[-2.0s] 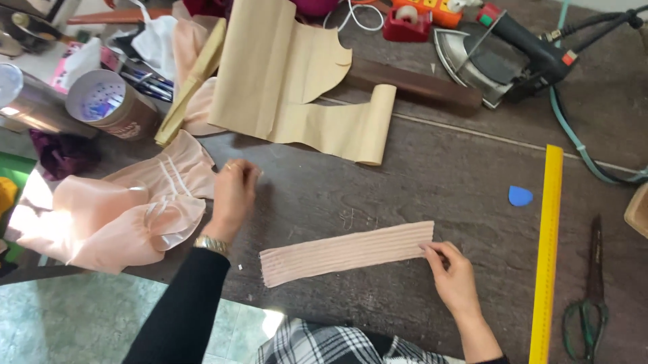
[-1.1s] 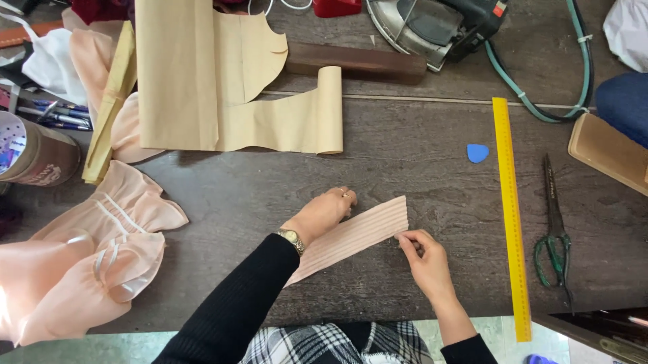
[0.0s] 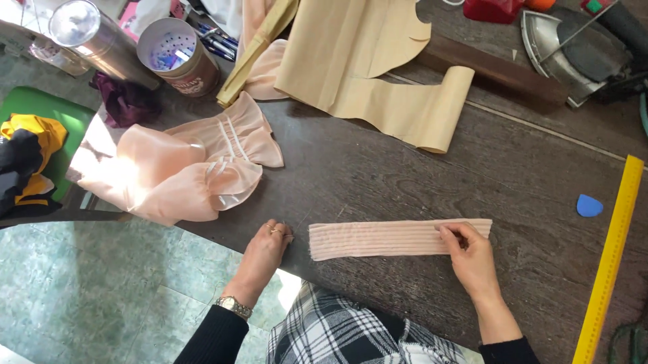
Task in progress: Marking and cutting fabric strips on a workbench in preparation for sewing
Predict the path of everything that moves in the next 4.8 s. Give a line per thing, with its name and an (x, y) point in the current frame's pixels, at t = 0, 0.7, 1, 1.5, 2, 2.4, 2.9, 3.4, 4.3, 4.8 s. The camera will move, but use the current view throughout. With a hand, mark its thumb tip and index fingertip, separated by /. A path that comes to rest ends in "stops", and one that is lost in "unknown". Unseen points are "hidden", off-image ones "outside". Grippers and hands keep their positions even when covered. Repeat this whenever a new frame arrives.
bunch of loose thread scraps: (287, 229) (219, 212) (178, 202) (83, 179) outside outside outside outside (42, 45) hidden
left hand: (291, 240)/(286, 237) (203, 167)/(205, 172) (159, 164)/(165, 174) (62, 161)/(70, 166) outside outside outside outside (23, 37)/(26, 43) outside
right hand: (443, 230)/(439, 227) (354, 198)/(348, 199) (330, 178)/(324, 181) (36, 171)/(27, 164) outside outside outside outside outside outside

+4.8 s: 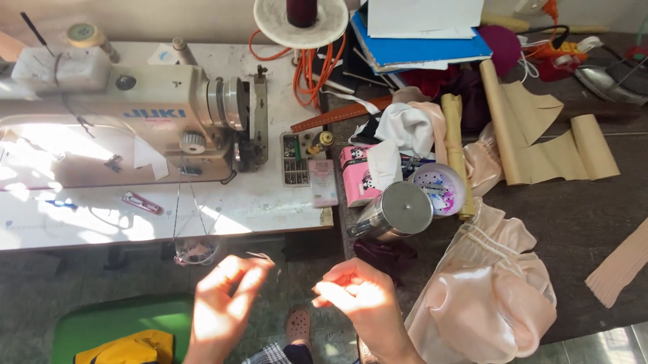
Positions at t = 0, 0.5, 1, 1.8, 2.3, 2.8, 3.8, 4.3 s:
left hand: (262, 271)/(271, 269) (333, 298)/(335, 293) (342, 305)/(340, 310) (365, 305)/(362, 317) (367, 308)/(362, 318) (360, 307)/(356, 319) (399, 229)/(397, 233) (369, 219)/(369, 219)
right hand: (317, 288)/(325, 285) (337, 295)/(342, 293) (353, 299)/(358, 300) (380, 308)/(377, 310) (372, 312)/(370, 320) (370, 309)/(369, 324) (404, 297)/(393, 297) (437, 307)/(425, 307)

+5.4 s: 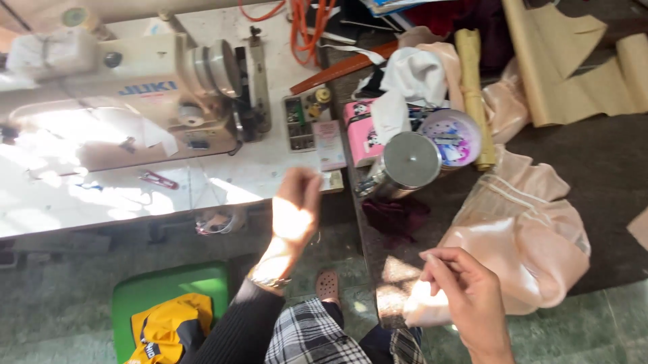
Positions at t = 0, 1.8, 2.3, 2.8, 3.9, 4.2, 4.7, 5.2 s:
pink pleated fabric strip: (640, 229) (640, 229) (640, 229) (640, 229) outside outside outside outside
right hand: (430, 262)/(421, 260) outside outside outside outside outside outside outside

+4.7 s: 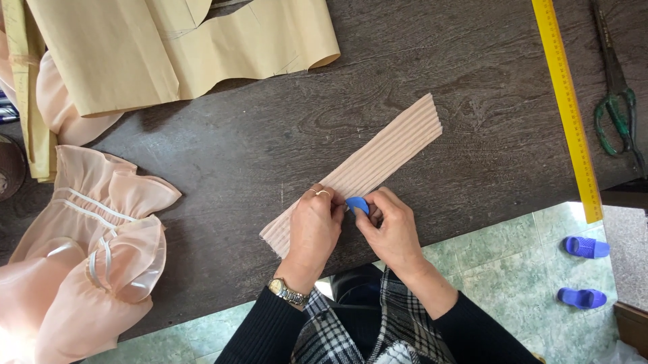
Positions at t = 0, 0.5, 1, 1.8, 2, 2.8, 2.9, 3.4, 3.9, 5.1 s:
blue tailor's chalk: (357, 205) (377, 212) (373, 210) (360, 225) (357, 221) (375, 217) (373, 216) (365, 210) (364, 207) (357, 213)
left hand: (342, 211)/(337, 210) (342, 209)/(338, 207) (344, 210)/(340, 206) (357, 219)/(353, 228) (349, 217)/(347, 226) (343, 218)/(342, 215) (344, 214)/(343, 211) (344, 216)/(339, 212) (343, 216)/(339, 211) (341, 212)/(338, 212)
right hand: (358, 208)/(362, 208) (379, 218)/(379, 216) (370, 217)/(374, 212) (365, 236)/(373, 206) (379, 231)/(388, 201) (377, 223)/(377, 217) (375, 222)/(377, 216) (365, 214)/(370, 212) (365, 212)/(369, 211) (364, 214)/(363, 214)

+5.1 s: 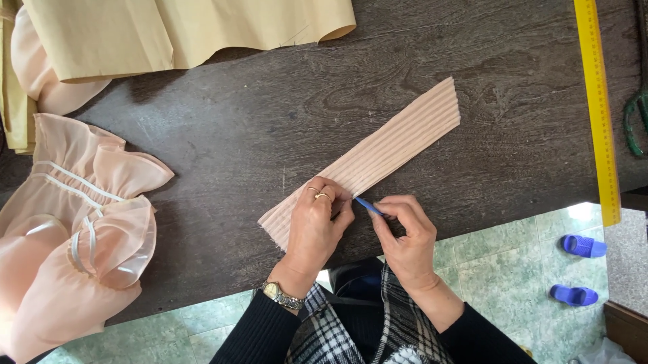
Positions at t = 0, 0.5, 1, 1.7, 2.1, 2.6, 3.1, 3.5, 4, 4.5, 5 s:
pink pleated fabric strip: (364, 164) (363, 164) (363, 164) (364, 164) (363, 163) (363, 163) (363, 165) (383, 196) (391, 173) (400, 166) (372, 189)
blue tailor's chalk: (368, 206) (366, 205) (367, 203) (366, 202) (366, 201) (363, 201) (427, 151) (480, 99) (355, 181) (348, 181) (484, 120)
left hand: (347, 203)/(344, 203) (348, 202)/(345, 202) (349, 203)/(344, 198) (347, 200)/(347, 196) (346, 197)/(347, 195) (346, 197)/(347, 197) (344, 201)/(346, 200) (341, 195)/(341, 192) (331, 188)/(320, 188) (333, 189)/(324, 190) (335, 191)/(324, 192)
right hand: (372, 207)/(373, 207) (370, 206)/(371, 206) (371, 204)/(372, 204) (370, 204)/(370, 204) (369, 203)/(369, 203) (367, 202)/(367, 205) (430, 156)/(435, 148) (476, 112)/(486, 100) (355, 185)/(357, 181) (350, 184)/(351, 182) (489, 126)/(492, 121)

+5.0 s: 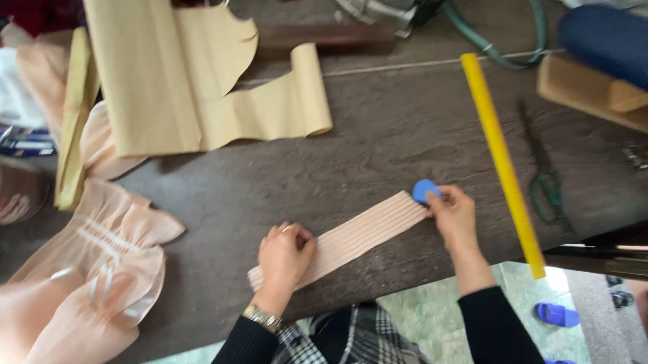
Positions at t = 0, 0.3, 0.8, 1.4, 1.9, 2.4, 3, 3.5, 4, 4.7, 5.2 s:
pink pleated fabric strip: (344, 243) (346, 242) (346, 242) (319, 223) (248, 254) (242, 261) (157, 264) (87, 299) (72, 298) (68, 297) (47, 287)
blue tailor's chalk: (426, 191) (455, 171) stops
left hand: (314, 244)/(306, 245) (310, 248)/(308, 243) (305, 256)/(300, 242) (243, 260)/(244, 254) (248, 309)/(224, 279) (246, 242)/(250, 240) (112, 258)/(105, 243) (31, 276)/(44, 258) (34, 272)/(46, 252) (38, 299)/(13, 258) (40, 310)/(63, 280)
right hand: (429, 196)/(431, 192) (460, 171)/(465, 168) (426, 197)/(435, 190) (390, 198)/(397, 199) (325, 209)/(322, 214) (279, 219)/(266, 205) (194, 234)/(195, 226) (116, 251)/(122, 244) (86, 270)/(85, 260) (90, 272)/(115, 288) (43, 288)/(61, 296)

